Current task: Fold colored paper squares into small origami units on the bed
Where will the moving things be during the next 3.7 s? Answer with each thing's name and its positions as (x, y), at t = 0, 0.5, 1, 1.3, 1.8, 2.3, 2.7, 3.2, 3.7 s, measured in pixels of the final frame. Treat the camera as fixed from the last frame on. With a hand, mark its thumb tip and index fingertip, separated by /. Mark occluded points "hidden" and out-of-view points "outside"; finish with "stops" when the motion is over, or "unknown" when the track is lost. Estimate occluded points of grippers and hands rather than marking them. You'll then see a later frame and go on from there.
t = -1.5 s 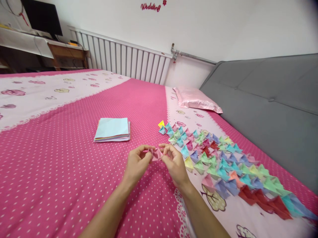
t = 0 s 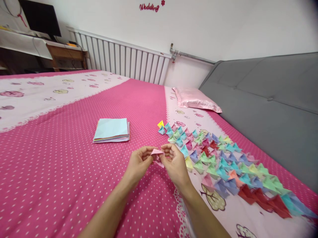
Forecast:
left hand: (159, 155)/(159, 152) (155, 159)/(156, 153) (154, 160)/(155, 153) (153, 155)/(151, 151) (155, 156)/(153, 151) (163, 159)/(162, 148) (164, 158)/(162, 147) (157, 153)/(156, 147) (156, 153)/(155, 148)
right hand: (160, 153)/(161, 148) (159, 154)/(161, 150) (157, 156)/(160, 150) (161, 153)/(161, 149) (159, 157)/(156, 155) (163, 152)/(161, 151) (162, 153)/(158, 156) (157, 156)/(159, 146) (164, 158)/(159, 156)

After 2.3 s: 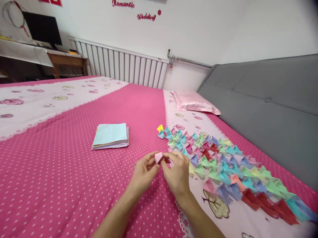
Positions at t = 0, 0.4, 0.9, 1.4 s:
left hand: (163, 165)/(162, 153) (164, 163)/(162, 152) (157, 159)/(156, 152) (156, 158)/(155, 154)
right hand: (163, 158)/(161, 156) (162, 159)/(158, 162) (157, 162)/(159, 152) (164, 164)/(159, 162)

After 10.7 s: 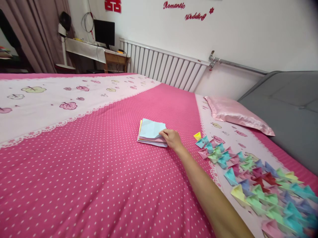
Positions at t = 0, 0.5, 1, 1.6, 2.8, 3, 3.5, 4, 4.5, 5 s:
light blue paper square: (152, 130) (161, 128) outside outside outside outside outside outside hidden outside
right hand: (160, 133)/(159, 135) (180, 134)/(174, 130) outside outside outside outside outside outside unknown

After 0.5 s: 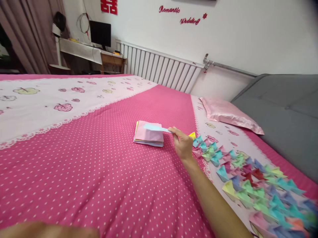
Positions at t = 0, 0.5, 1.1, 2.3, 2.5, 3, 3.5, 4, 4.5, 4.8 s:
light blue paper square: (157, 128) outside outside outside outside outside outside outside outside outside
right hand: (174, 134)/(169, 130) outside outside outside outside outside outside outside outside outside

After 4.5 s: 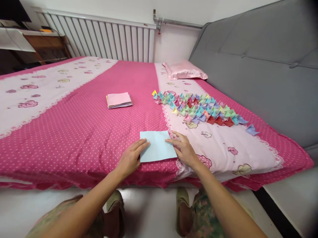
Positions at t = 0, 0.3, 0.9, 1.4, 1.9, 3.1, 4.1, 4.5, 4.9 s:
light blue paper square: (158, 146) (156, 145) (157, 144) (154, 147) (155, 147) (154, 141) (155, 142) stops
left hand: (139, 154)/(150, 144) (139, 156)/(155, 147) (151, 159)/(156, 152) (149, 160)/(158, 151) (145, 158)/(151, 143) (145, 145)/(144, 147) (152, 154)/(153, 142) (153, 156)/(150, 140) (154, 158)/(144, 140)
right hand: (175, 147)/(166, 140) (175, 152)/(158, 144) (148, 152)/(144, 139) (151, 144)/(150, 133) (162, 140)/(161, 131) (166, 142)/(170, 146) (148, 154)/(149, 137) (151, 154)/(155, 137) (158, 152)/(162, 135)

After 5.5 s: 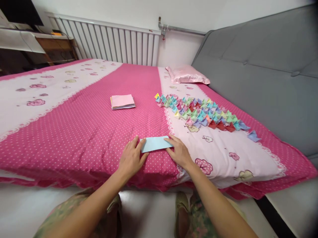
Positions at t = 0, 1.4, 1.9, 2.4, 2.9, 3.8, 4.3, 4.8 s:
light blue paper square: (156, 143) (160, 136) (147, 146) (147, 145) (150, 144) (154, 144) (149, 140) (149, 140)
left hand: (147, 152)/(145, 139) (148, 145)/(154, 148) (145, 144)/(147, 140) (148, 147)/(152, 143) (155, 154)/(155, 151) (152, 150)/(153, 154) (148, 146)/(148, 151) (147, 146)/(147, 149)
right hand: (168, 147)/(165, 138) (168, 145)/(167, 140) (162, 153)/(156, 151) (159, 151)/(159, 151) (157, 152)/(158, 147) (160, 148)/(161, 153) (156, 155)/(157, 148) (153, 156)/(155, 150)

